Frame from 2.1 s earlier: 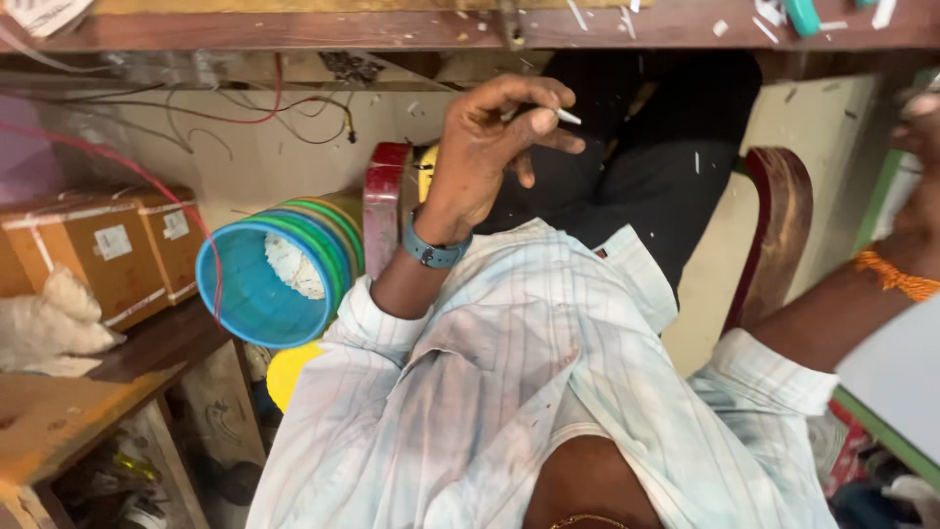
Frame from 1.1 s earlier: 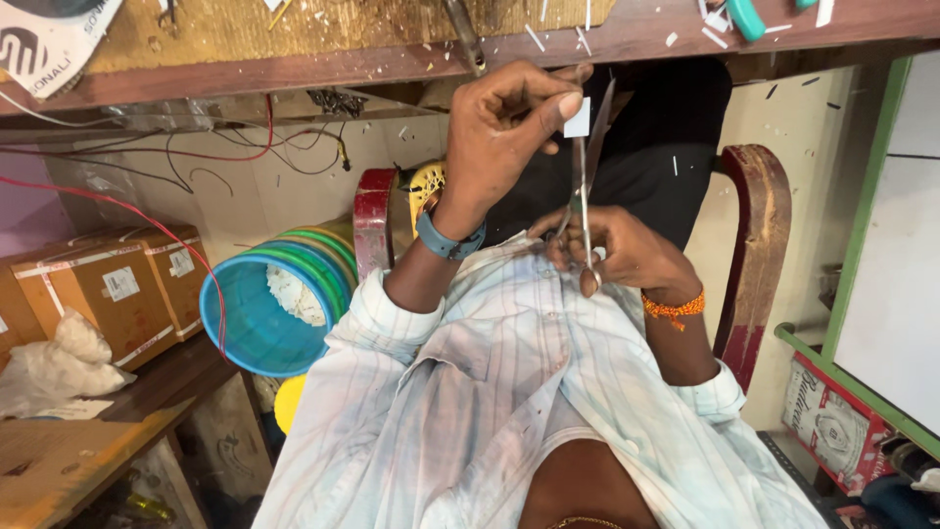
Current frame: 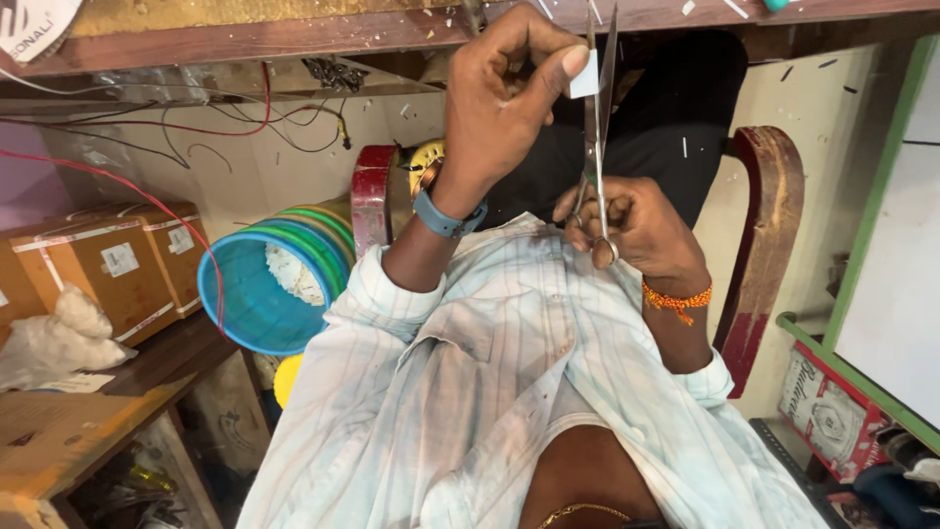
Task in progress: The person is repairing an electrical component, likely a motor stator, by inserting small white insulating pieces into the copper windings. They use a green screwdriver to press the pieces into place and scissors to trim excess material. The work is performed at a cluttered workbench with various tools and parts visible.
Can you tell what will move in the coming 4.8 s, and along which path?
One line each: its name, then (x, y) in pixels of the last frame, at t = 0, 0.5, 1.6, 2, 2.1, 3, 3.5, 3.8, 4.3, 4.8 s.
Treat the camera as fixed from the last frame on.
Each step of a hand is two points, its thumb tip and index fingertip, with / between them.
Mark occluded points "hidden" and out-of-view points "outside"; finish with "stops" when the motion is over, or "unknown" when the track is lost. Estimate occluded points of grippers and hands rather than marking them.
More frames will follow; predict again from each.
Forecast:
steel scissors: (595, 150) (584, 155) (768, 110) (732, 122) (731, 125) (829, 84) (596, 158) (586, 140) (584, 145) (592, 152)
small white insulating paper piece: (585, 75) (569, 77) (599, 157) (605, 167) (609, 159) (647, 103) (591, 82) (575, 75) (565, 79) (567, 88)
left hand: (580, 52)/(572, 57) (563, 55)/(558, 62) (599, 165)/(598, 141) (603, 179)/(594, 168) (610, 172)/(605, 164) (626, 116)/(634, 90) (585, 67)/(585, 62) (566, 60)/(565, 57) (553, 62)/(553, 67) (561, 71)/(561, 75)
right hand: (600, 263)/(564, 214) (584, 255)/(564, 221) (618, 149)/(639, 120) (617, 169)/(633, 146) (619, 165)/(634, 141) (641, 113)/(682, 89) (590, 280)/(545, 196) (584, 247)/(553, 202) (597, 236)/(572, 215) (606, 248)/(583, 223)

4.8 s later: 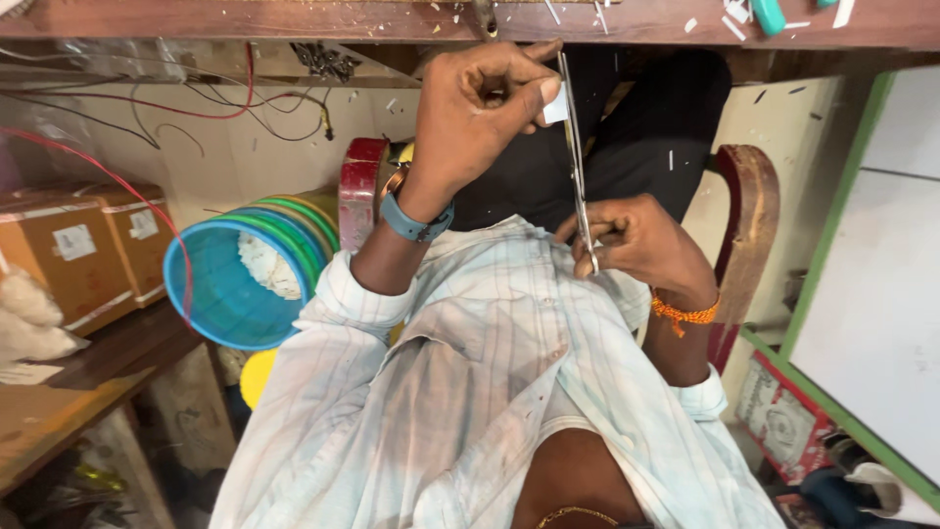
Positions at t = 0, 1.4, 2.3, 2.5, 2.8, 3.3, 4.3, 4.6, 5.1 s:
steel scissors: (576, 168) (585, 170) (579, 171) (603, 173) (819, 127) (805, 75) (575, 152) (574, 158) outside
small white insulating paper piece: (555, 103) (570, 103) (562, 108) (562, 100) (601, 100) (619, 112) (545, 73) (534, 65) (492, 80)
left hand: (550, 85)/(550, 90) (568, 75)/(560, 93) (559, 82)/(553, 97) (559, 75)/(554, 84) (577, 94)/(578, 90) (601, 107)/(613, 93) (538, 59)/(539, 67) (529, 50)/(533, 50) (479, 75)/(481, 66)
right hand: (586, 266)/(564, 239) (564, 280)/(558, 244) (568, 267)/(561, 246) (562, 251)/(565, 242) (645, 151)/(676, 94) (629, 134)/(659, 96) (575, 245)/(563, 214) (587, 240)/(576, 219) outside

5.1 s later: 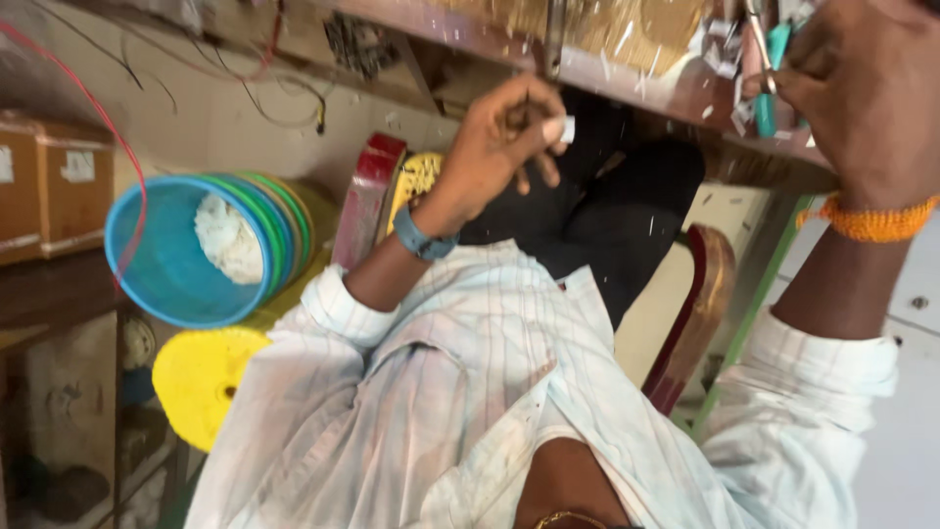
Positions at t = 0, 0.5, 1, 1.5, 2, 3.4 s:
steel scissors: (755, 22) outside (727, 61) stops
small white insulating paper piece: (566, 129) (599, 144) (603, 133) (604, 143) (620, 141) (620, 187)
left hand: (557, 122)/(558, 115) (586, 140)/(587, 138) (590, 132)/(590, 128) (593, 145)/(600, 139) (607, 146)/(606, 132) (615, 190)/(621, 175)
right hand: (768, 80)/(799, 62) (701, 87)/(720, 71) (606, 136)/(617, 123) (611, 133)/(625, 144) (633, 135)/(625, 136) (616, 189)/(636, 193)

